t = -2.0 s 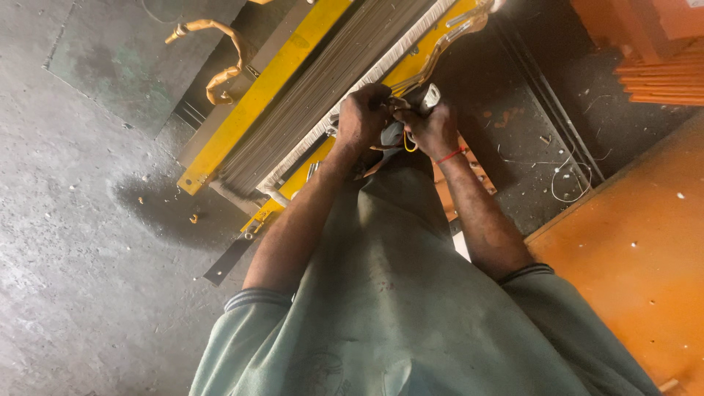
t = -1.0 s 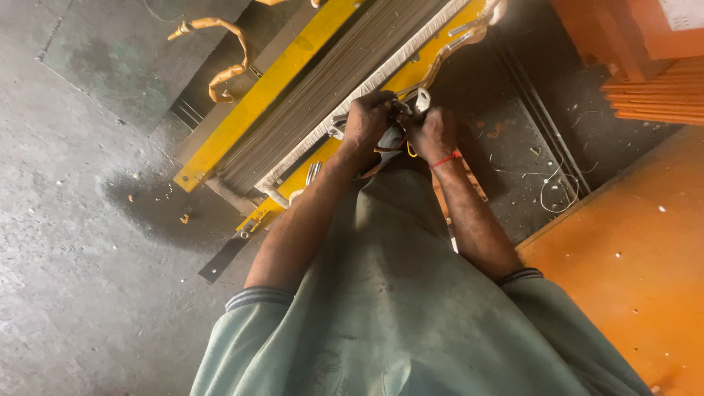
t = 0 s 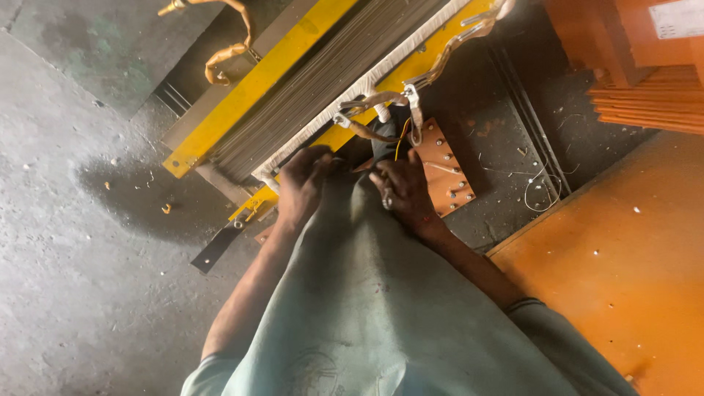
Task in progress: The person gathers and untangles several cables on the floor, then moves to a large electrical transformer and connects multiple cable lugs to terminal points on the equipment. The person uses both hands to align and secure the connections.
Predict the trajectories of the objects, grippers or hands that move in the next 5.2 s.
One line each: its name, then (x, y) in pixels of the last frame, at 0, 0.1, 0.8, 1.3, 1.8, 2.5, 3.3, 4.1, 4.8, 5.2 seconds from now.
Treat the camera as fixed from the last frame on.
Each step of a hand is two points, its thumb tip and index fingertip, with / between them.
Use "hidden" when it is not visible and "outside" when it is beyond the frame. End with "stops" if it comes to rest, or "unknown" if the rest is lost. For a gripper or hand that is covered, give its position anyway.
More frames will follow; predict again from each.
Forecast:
dark cable with tubular metal lug: (380, 185) (370, 193) (338, 179) (323, 149) (328, 149) (342, 171) (332, 164) stops
left hand: (328, 158)/(329, 149) (310, 168)/(313, 161) (318, 166)/(309, 149) (317, 163)/(314, 146) (315, 161)/(312, 149) (315, 161)/(309, 150) (315, 163)/(308, 143) (315, 161)/(310, 148) stops
right hand: (372, 176)/(378, 162) (363, 190)/(364, 172) (336, 181)/(335, 162) (321, 153)/(323, 148) (325, 153)/(326, 149) (340, 177)/(334, 161) (332, 160)/(335, 145) (334, 162)/(335, 145) (341, 161)/(335, 148) (337, 167)/(335, 153)

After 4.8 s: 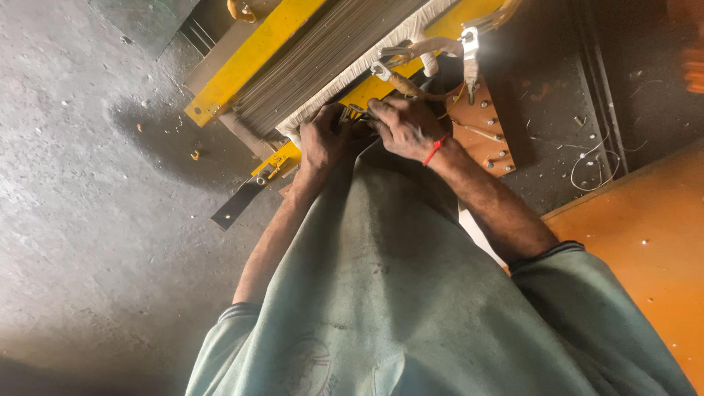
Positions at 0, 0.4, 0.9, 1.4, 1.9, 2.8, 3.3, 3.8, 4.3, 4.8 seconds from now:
dark cable with tubular metal lug: (366, 118) (366, 121) (364, 121) (360, 124) (358, 125) (371, 134) (370, 128) (375, 126) (386, 127) (386, 127)
left hand: (348, 121)/(342, 106) (349, 124)/(343, 106) (345, 121)/(339, 110) (346, 126)/(336, 116) (344, 124)/(329, 94) (351, 122)/(339, 89) (353, 127)/(340, 91) (353, 129)/(336, 98) (338, 183)/(311, 166) (273, 217)/(257, 208)
right hand: (377, 121)/(371, 106) (371, 128)/(370, 111) (370, 127)/(371, 120) (363, 131)/(367, 119) (360, 130)/(359, 115) (369, 143)/(375, 110) (415, 167)/(421, 141) (548, 99)/(551, 82) (560, 88)/(561, 86) (520, 137)/(524, 128)

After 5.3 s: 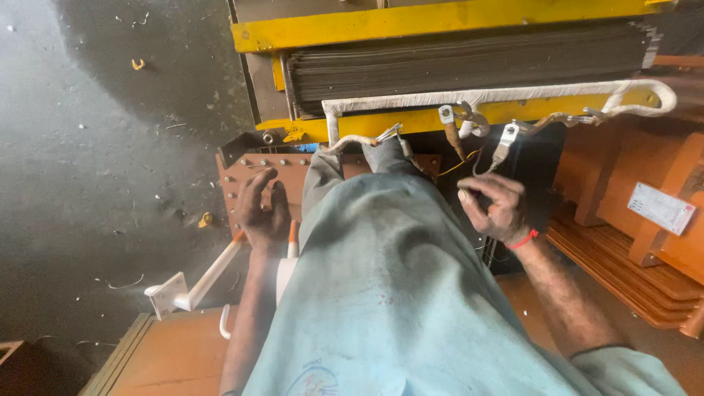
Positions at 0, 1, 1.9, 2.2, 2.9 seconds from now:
left hand: (278, 183)/(272, 169) (437, 109)/(437, 105) (403, 134)/(399, 120) (395, 133)/(394, 130) (387, 136)/(386, 118)
right hand: (464, 193)/(463, 186) (450, 100)/(453, 110) (587, 85)/(588, 79) (594, 106)/(594, 119) (615, 105)/(612, 103)

